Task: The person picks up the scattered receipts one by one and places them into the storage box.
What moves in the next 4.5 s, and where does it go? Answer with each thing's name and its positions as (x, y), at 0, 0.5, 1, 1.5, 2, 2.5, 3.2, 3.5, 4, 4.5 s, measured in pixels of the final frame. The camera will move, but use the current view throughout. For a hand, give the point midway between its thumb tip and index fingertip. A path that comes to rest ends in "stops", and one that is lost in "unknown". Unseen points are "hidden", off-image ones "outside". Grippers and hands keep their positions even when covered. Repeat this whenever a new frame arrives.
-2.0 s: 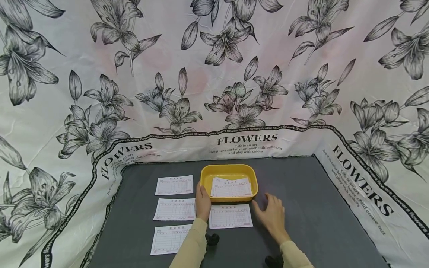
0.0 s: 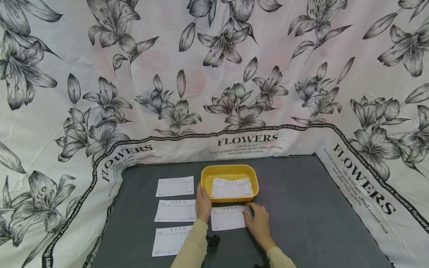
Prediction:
white paper receipt: (231, 217) (232, 215) (233, 216) (237, 215) (239, 205) (237, 199) (235, 189) (234, 185) stops
right hand: (248, 208) (251, 206) (254, 206) (260, 206) (262, 197) (261, 191) (259, 184) (257, 181) (256, 179) (254, 178)

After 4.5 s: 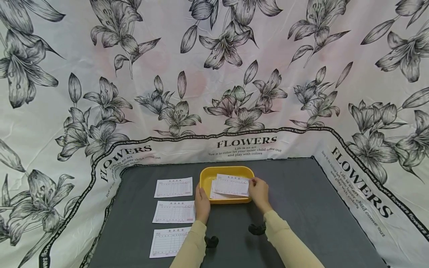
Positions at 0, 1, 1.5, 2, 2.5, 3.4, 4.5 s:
left hand: (204, 184) (204, 184) (204, 184) (205, 185) (205, 185) (193, 181) (160, 185)
right hand: (253, 179) (249, 178) (252, 175) (261, 180) (258, 185) stops

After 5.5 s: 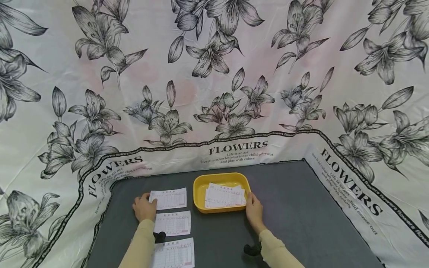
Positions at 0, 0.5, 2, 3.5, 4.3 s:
white paper receipt: (168, 199) (169, 198) (162, 195) (194, 184) (215, 188)
left hand: (156, 196) (155, 196) (146, 191) (178, 180) (199, 179)

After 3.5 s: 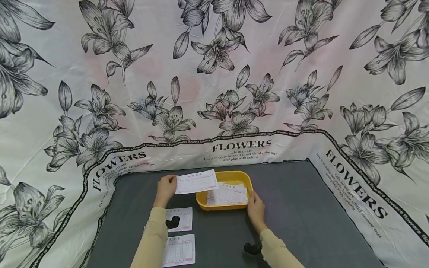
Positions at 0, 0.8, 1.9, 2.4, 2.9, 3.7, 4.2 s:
white paper receipt: (196, 182) (217, 186) (226, 195) stops
left hand: (180, 176) (202, 176) (212, 188) (212, 185) (198, 178) (157, 193) (153, 204)

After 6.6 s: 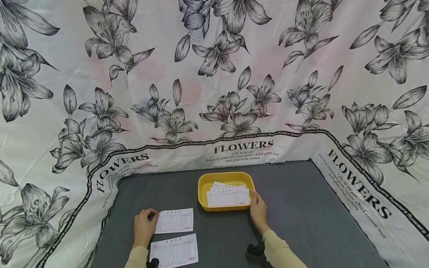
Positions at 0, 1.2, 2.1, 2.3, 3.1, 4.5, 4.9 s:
white paper receipt: (173, 221) (171, 216) (182, 203) (188, 200) (214, 194) (225, 194) (224, 195)
left hand: (161, 214) (157, 208) (168, 195) (176, 193) (201, 186) (212, 185) (211, 183)

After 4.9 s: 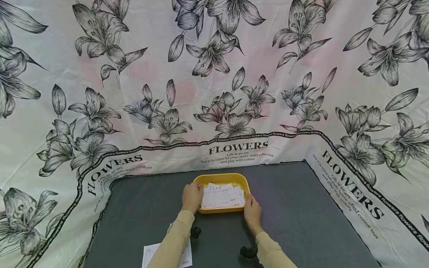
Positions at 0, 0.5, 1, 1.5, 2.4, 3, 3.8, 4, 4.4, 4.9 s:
white paper receipt: (153, 255) (153, 255) (153, 255) (153, 255) (153, 255) (171, 262) (168, 255) (164, 249) (165, 243) (168, 242)
left hand: (206, 185) (193, 187) (161, 199) (156, 216) (159, 232) (162, 243) (152, 253) (151, 252) (151, 249) (149, 245)

